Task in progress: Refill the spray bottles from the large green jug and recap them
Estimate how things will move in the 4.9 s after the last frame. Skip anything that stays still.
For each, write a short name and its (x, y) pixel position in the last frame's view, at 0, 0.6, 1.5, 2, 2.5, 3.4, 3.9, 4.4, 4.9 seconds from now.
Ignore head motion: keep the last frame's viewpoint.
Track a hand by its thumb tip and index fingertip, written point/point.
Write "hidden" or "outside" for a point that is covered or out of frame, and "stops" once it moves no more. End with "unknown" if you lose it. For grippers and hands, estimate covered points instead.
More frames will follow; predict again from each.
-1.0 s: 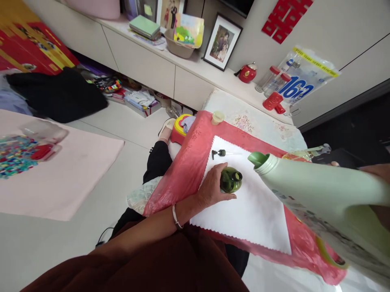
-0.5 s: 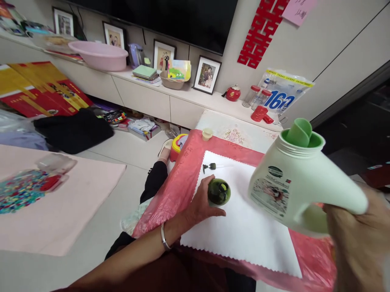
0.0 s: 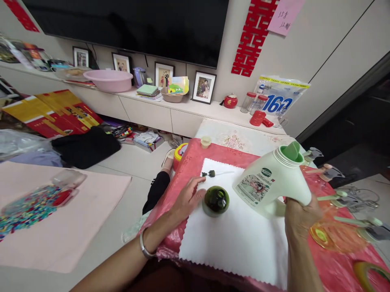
large pale green jug: (271, 185) (267, 175) (279, 173) (267, 174) stops
dark green spray head with tube: (211, 174) (210, 174) (210, 173) (208, 172) (191, 161) (208, 175) (219, 184) (221, 188) (224, 189)
left hand: (205, 189)/(206, 179) (210, 179)/(213, 174) (210, 176)/(213, 171) (205, 175)/(210, 170) (189, 162)/(198, 159) unknown
right hand: (290, 195)/(292, 191) (287, 183)/(286, 181) (294, 185)/(294, 180) (284, 182)/(283, 179) (291, 205)/(305, 196) (247, 208)/(246, 197) (222, 194)/(220, 183) (220, 196)/(219, 190) (221, 194)/(220, 192)

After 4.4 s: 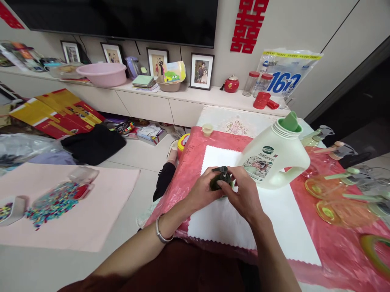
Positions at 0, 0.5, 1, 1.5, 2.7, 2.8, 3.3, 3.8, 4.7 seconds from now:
left hand: (228, 190)/(227, 176) (228, 192)/(225, 172) (227, 192)/(224, 172) (226, 193)/(224, 171) (225, 193)/(223, 172) (225, 194)/(223, 172) (225, 194)/(223, 172) (225, 194)/(221, 170) (226, 194)/(221, 169)
right hand: (223, 180)/(222, 175) (223, 178)/(223, 177) (222, 178)/(224, 176) (225, 177)/(225, 164) (218, 176)/(227, 174) (218, 176)/(227, 174) (218, 176)/(225, 173) (218, 176)/(225, 173) (221, 179)/(222, 172)

